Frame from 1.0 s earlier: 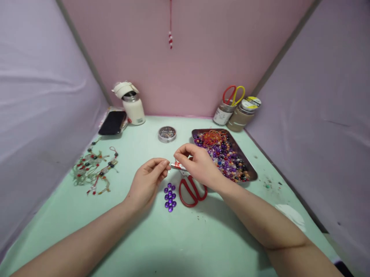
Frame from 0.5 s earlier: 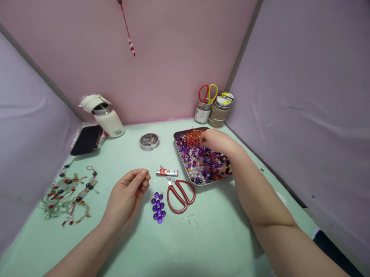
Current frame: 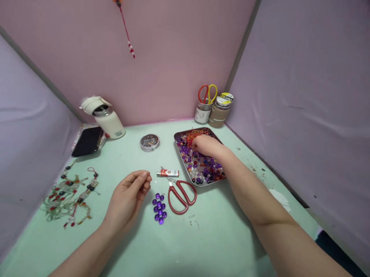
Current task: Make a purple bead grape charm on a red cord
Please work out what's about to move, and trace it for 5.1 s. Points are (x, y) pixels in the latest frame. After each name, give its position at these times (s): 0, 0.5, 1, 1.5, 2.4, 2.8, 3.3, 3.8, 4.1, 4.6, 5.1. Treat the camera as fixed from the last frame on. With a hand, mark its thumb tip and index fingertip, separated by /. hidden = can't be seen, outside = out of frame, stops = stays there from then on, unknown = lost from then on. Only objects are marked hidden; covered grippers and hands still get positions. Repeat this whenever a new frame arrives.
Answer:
purple bead: hidden hidden (175, 151) (154, 165) (154, 165) (153, 168) (153, 169) (153, 175) (153, 176) stops
left hand: (147, 173)/(148, 176) (144, 172)/(146, 175) (149, 175)/(151, 177) (149, 177)/(155, 181) (148, 178)/(152, 182) (149, 178)/(152, 182) (151, 179)/(153, 182) (153, 181)/(155, 179) (155, 182)/(158, 181) (154, 180)/(158, 180) (154, 177)/(156, 175)
right hand: (199, 149)/(196, 151) (196, 155)/(195, 155) (178, 153)/(175, 152) (156, 170)/(155, 164) (154, 171)/(154, 165) (154, 172)/(150, 167) (154, 173)/(149, 170) (157, 176)/(146, 168) (157, 181)/(142, 178) (155, 173)/(156, 177) (169, 153)/(168, 154)

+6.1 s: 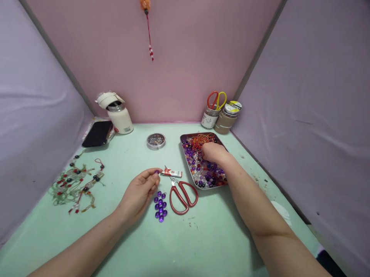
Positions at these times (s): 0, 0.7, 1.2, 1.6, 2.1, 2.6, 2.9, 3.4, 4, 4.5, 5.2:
purple bead: (157, 172) (149, 170) (148, 169) (147, 169) (148, 169) (151, 171) (154, 198) stops
purple bead: hidden (164, 163) (162, 165) (163, 165) (162, 166) (160, 170) (158, 174) (156, 176) (154, 175) (159, 195) (159, 195)
left hand: (159, 172)/(161, 170) (152, 170)/(154, 168) (151, 169)/(153, 168) (150, 169)/(153, 168) (151, 170)/(154, 168) (154, 172)/(156, 170) (156, 173)/(158, 172) (154, 173)/(157, 171) (154, 172)/(157, 171) (155, 173)/(157, 171) (158, 175)/(159, 172)
right hand: (206, 156)/(204, 153) (164, 167)/(164, 162) (162, 169)/(162, 163) (162, 169)/(161, 164) (161, 171)/(160, 166) (161, 173)/(157, 170) (161, 176)/(157, 174) (160, 175)/(156, 173) (161, 166)/(160, 161) (161, 168)/(161, 162) (162, 168)/(158, 169)

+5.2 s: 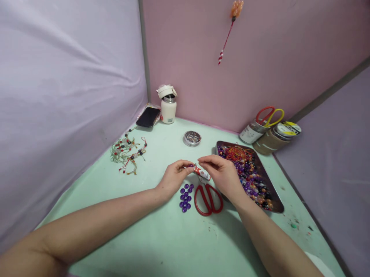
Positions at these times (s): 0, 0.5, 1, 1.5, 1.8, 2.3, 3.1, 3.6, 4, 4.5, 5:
purple bead cluster on clear line: (186, 198) (186, 198) (186, 198) (186, 198) (186, 198) (187, 197) (195, 190) (192, 186) (188, 179) (186, 208) (186, 209)
left hand: (195, 168)/(195, 166) (197, 169)/(196, 167) (194, 169)/(197, 166) (201, 170)/(203, 170) (201, 168)/(200, 169) (203, 169)/(202, 171) (205, 189)/(213, 179) (203, 178)/(208, 181) (196, 184)/(202, 185) (189, 232)/(192, 232) (179, 195)/(179, 194)
right hand: (202, 163)/(198, 163) (203, 162)/(199, 165) (205, 161)/(201, 165) (206, 160)/(202, 164) (206, 159)/(204, 154) (200, 166)/(199, 169) (222, 150)/(222, 152) (216, 152)/(215, 154) (207, 174)/(206, 178) (198, 221)/(197, 227) (203, 197)/(200, 196)

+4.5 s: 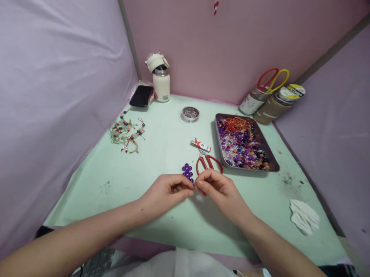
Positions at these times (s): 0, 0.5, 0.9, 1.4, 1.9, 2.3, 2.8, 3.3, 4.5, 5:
left hand: (191, 192)/(194, 192) (180, 165)/(180, 164) (180, 163)/(180, 165) (170, 164)/(170, 166) (165, 163)/(165, 167) (165, 164)/(164, 168) stops
right hand: (199, 182)/(198, 186) (203, 164)/(200, 164) (201, 163)/(199, 167) (202, 163)/(202, 170) stops

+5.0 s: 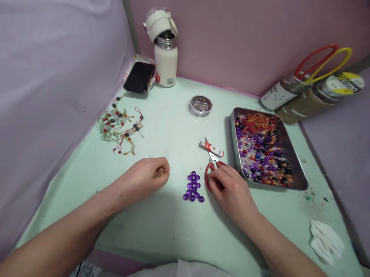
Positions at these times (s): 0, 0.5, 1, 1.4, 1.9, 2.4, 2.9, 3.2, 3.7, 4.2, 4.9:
left hand: (163, 175)/(164, 179) (164, 174)/(164, 179) (164, 175)/(164, 179) (172, 174)/(172, 178) (179, 174)/(183, 174) (182, 175)/(184, 177) (182, 177)/(183, 181) (182, 175)/(181, 180) (180, 173)/(183, 177) (175, 170)/(176, 172) (180, 176)/(185, 160)
right hand: (212, 175)/(212, 184) (211, 175)/(212, 184) (209, 176)/(207, 182) (205, 176)/(201, 179) (200, 176)/(195, 178) (201, 173)/(195, 170) (199, 174)/(194, 171) (199, 174)/(195, 172) (202, 175)/(196, 175) (204, 176)/(193, 174) (207, 173)/(205, 164)

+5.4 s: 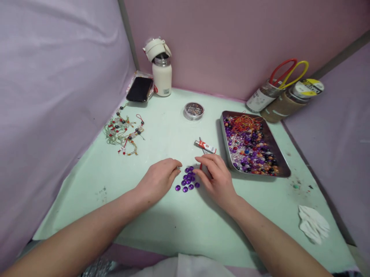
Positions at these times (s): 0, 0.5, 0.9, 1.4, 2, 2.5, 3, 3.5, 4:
red-handled scissors: (205, 152) (205, 152) (205, 152) (208, 160) (209, 151) stops
left hand: (179, 169)/(181, 168) (182, 174)/(184, 170) (189, 167)/(190, 165) (183, 163)/(184, 166) (181, 163)/(179, 168) (178, 163)/(178, 169) (182, 165)/(181, 171) (188, 165)/(187, 169) (188, 165)/(187, 169)
right hand: (198, 169)/(195, 160) (200, 168)/(196, 170) (202, 167)/(199, 172) (212, 173)/(209, 174) (199, 169)/(195, 167) (196, 170)/(192, 167) (197, 170)/(192, 167) (201, 168)/(193, 165) (201, 173)/(198, 171)

